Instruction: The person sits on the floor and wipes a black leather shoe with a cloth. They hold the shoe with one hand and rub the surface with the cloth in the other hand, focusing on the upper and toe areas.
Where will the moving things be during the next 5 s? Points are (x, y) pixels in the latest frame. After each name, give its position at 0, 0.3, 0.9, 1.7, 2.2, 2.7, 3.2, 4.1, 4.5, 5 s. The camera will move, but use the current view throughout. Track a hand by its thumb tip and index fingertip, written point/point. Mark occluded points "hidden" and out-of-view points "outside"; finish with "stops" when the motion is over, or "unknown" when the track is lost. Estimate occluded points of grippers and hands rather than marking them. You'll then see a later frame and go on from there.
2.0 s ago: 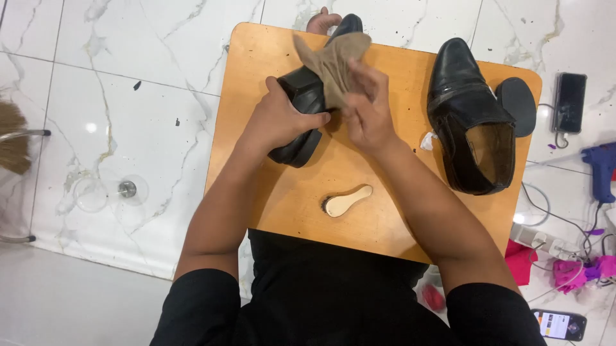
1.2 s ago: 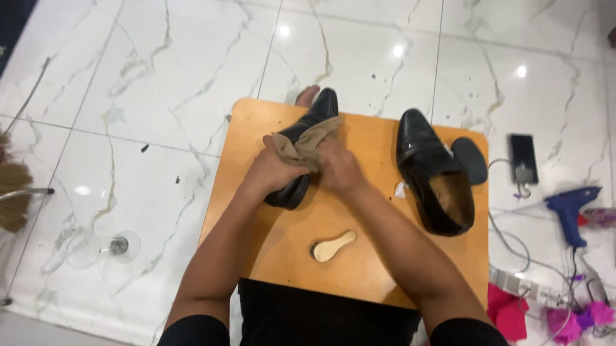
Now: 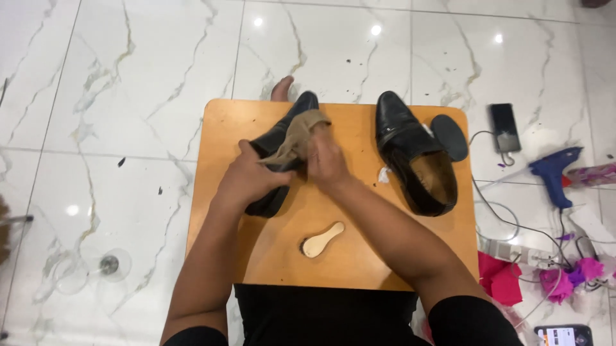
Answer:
black leather shoe: (283, 156) (285, 152) (297, 153) (298, 153) (305, 143) (300, 141) (282, 133) (282, 129) (282, 128) (289, 132)
tan cloth: (298, 136) (319, 120) (347, 133) (353, 134) (345, 121) (332, 115) (420, 62) (298, 112) (310, 100) (312, 101)
left hand: (297, 175)/(254, 152) (307, 183)/(267, 153) (320, 186)/(285, 152) (321, 185)/(289, 150) (329, 176)/(297, 142) (315, 165)/(277, 127) (304, 155)/(268, 127) (289, 165)/(261, 125) (288, 163)/(257, 123) (293, 170)/(261, 122)
right hand: (309, 145)/(312, 155) (308, 137)/(303, 140) (331, 153)/(327, 150) (331, 155)/(329, 150) (320, 145)/(323, 139) (344, 114)/(337, 120) (428, 75)/(446, 65) (290, 125)/(292, 132) (290, 134)/(284, 126) (305, 112)/(310, 119)

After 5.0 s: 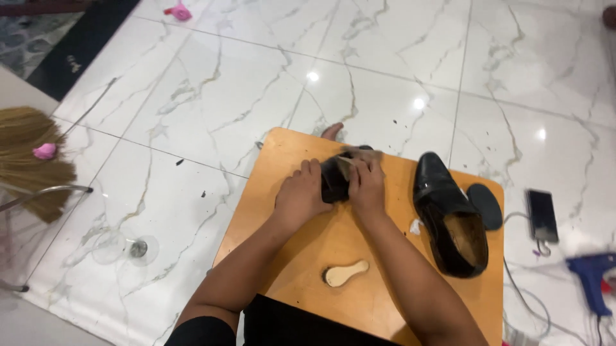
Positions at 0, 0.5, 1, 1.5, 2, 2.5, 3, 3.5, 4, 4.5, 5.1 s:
black leather shoe: (329, 181) (322, 181) (322, 178) (321, 178) (323, 182) (320, 186) (306, 195) (306, 195) (319, 190) (323, 185) (339, 175)
tan cloth: (359, 159) (345, 171) (388, 162) (332, 177) (334, 170) (339, 167) (335, 163) (338, 161) (351, 162) (351, 160) (366, 158)
right hand: (352, 165)/(353, 172) (339, 186)/(332, 180) (397, 172)/(397, 165) (341, 179)/(338, 153) (331, 192)/(331, 159) (329, 198)/(336, 164) (338, 180)/(347, 161) (337, 178)/(347, 161) (356, 173)/(355, 166) (345, 179)/(346, 167) (358, 174)/(354, 160)

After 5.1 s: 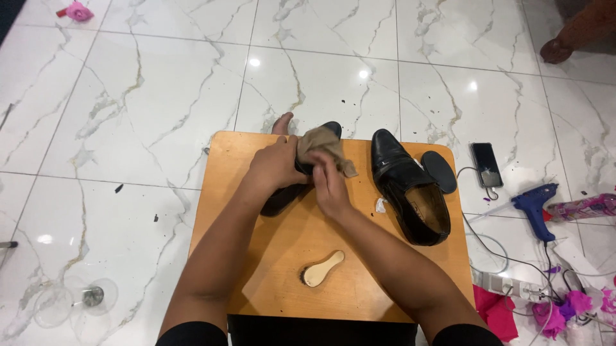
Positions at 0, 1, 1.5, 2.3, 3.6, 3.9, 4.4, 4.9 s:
left hand: (307, 181)/(293, 147) (312, 173)/(301, 140) (316, 177)/(303, 140) (314, 176)/(302, 135) (309, 182)/(303, 137) (310, 180)/(301, 135) stops
right hand: (317, 166)/(311, 152) (315, 167)/(311, 155) (322, 162)/(317, 150) (320, 159)/(321, 144) (308, 178)/(308, 155) (311, 181)/(308, 161) (309, 186)/(311, 159) (303, 180)/(309, 153)

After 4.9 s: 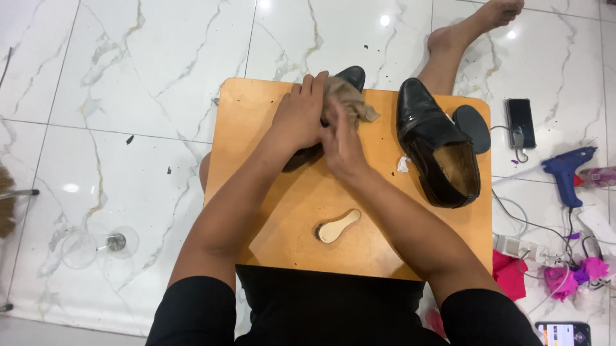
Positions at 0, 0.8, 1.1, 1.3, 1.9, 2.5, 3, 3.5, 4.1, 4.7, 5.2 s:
tan cloth: (346, 100) (344, 99) (346, 99) (346, 98) (345, 98) (341, 96) (346, 97) (343, 96) (344, 93) (347, 97) (352, 79)
left hand: (321, 131)/(321, 73) (324, 125)/(320, 72) (323, 125)/(321, 74) (324, 124)/(322, 73) (326, 125)/(323, 73) (329, 123)/(324, 75) (328, 121)/(323, 69) (334, 130)/(325, 73) (334, 131)/(321, 74) (331, 130)/(321, 74) (336, 133)/(323, 70)
right hand: (323, 130)/(331, 99) (331, 122)/(336, 92) (331, 121)/(336, 92) (332, 120)/(336, 92) (332, 116)/(335, 90) (334, 113)/(340, 91) (338, 117)/(332, 99) (344, 111)/(344, 94) (341, 112)/(348, 92) (334, 121)/(335, 96) (342, 106)/(346, 84)

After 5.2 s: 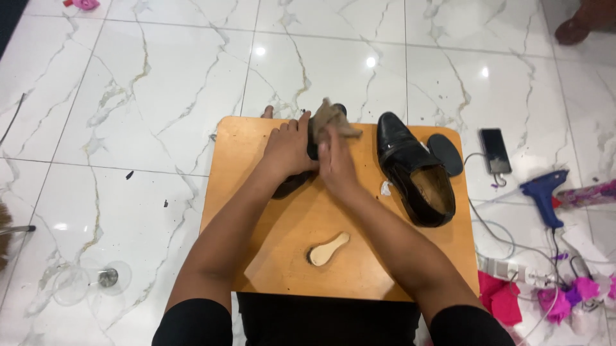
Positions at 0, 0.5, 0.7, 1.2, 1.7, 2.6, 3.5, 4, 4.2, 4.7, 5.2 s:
tan cloth: (331, 119) (320, 128) (329, 131) (332, 115) (325, 138) (334, 123) (335, 112) (339, 122) (338, 116) (333, 133) (330, 141)
left hand: (319, 166)/(305, 113) (316, 170)/(303, 115) (311, 163)/(301, 111) (317, 167)/(305, 111) (316, 160)/(304, 110) (318, 163)/(303, 107) (320, 168)/(306, 111) (312, 176)/(308, 111) (310, 170)/(305, 110) stops
right hand: (323, 143)/(327, 124) (326, 146)/(325, 118) (313, 164)/(311, 136) (328, 140)/(329, 121) (321, 151)/(319, 136) (315, 155)/(330, 125) (344, 121)/(349, 106) (334, 138)/(338, 125) (333, 132)/(338, 121) (314, 138)/(319, 128) (309, 154)/(303, 142)

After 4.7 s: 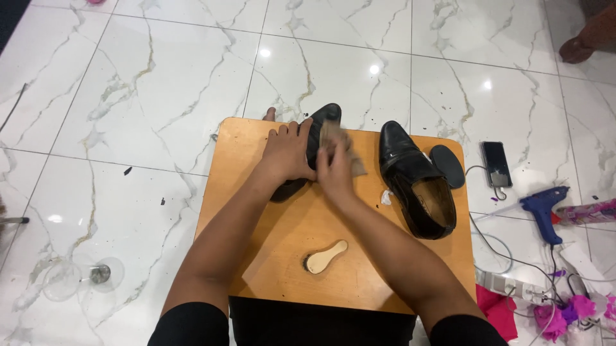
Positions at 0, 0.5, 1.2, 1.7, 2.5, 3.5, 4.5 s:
black leather shoe: (307, 153) (307, 154) (308, 156) (309, 156) (309, 156) (311, 161) (300, 170)
tan cloth: (338, 143) (336, 151) (333, 144) (330, 134) (332, 138) (336, 152) (324, 161)
left hand: (310, 174)/(307, 119) (312, 177)/(316, 121) (314, 176)/(314, 114) (319, 181)/(316, 115) (315, 179)/(315, 119) (315, 187)/(316, 124) (305, 199)/(294, 133)
right hand: (319, 148)/(325, 138) (314, 162)/(308, 151) (315, 165)/(313, 151) (333, 148)/(333, 142) (328, 153)/(327, 146) (327, 162)/(322, 157) (324, 173)/(323, 165)

